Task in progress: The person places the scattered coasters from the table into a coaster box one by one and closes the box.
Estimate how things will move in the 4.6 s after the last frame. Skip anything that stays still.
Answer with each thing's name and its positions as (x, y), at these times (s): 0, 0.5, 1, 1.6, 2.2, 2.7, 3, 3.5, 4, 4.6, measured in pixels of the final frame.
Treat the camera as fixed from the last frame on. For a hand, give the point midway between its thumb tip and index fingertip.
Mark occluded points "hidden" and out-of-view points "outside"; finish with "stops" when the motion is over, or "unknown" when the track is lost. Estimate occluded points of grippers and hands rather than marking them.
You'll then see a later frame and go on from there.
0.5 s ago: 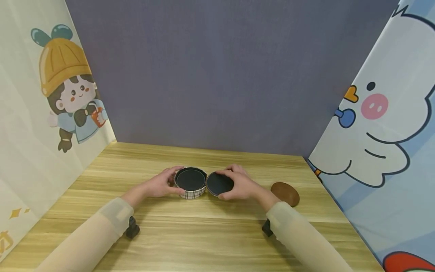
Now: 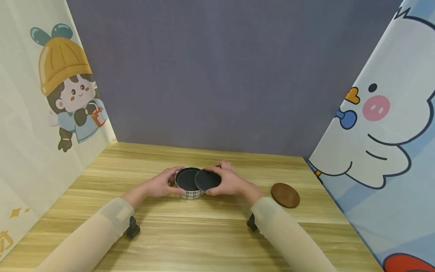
black round coaster: (208, 180) (198, 179) (191, 178) stops
right hand: (207, 181) (197, 179) (190, 179) (190, 181) (190, 181) (197, 180) (209, 180) (229, 189) (246, 194) (274, 189)

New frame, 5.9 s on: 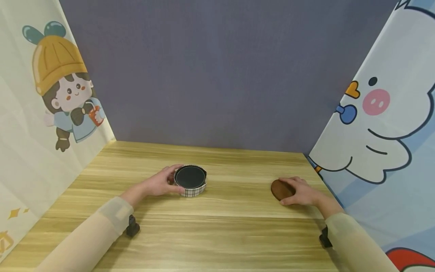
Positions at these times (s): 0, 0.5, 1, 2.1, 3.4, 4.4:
brown round coaster: (284, 190) (281, 189) (271, 188) (241, 184) (202, 175) (191, 176)
right hand: (283, 192) (280, 190) (270, 189) (239, 185) (200, 176) (188, 177)

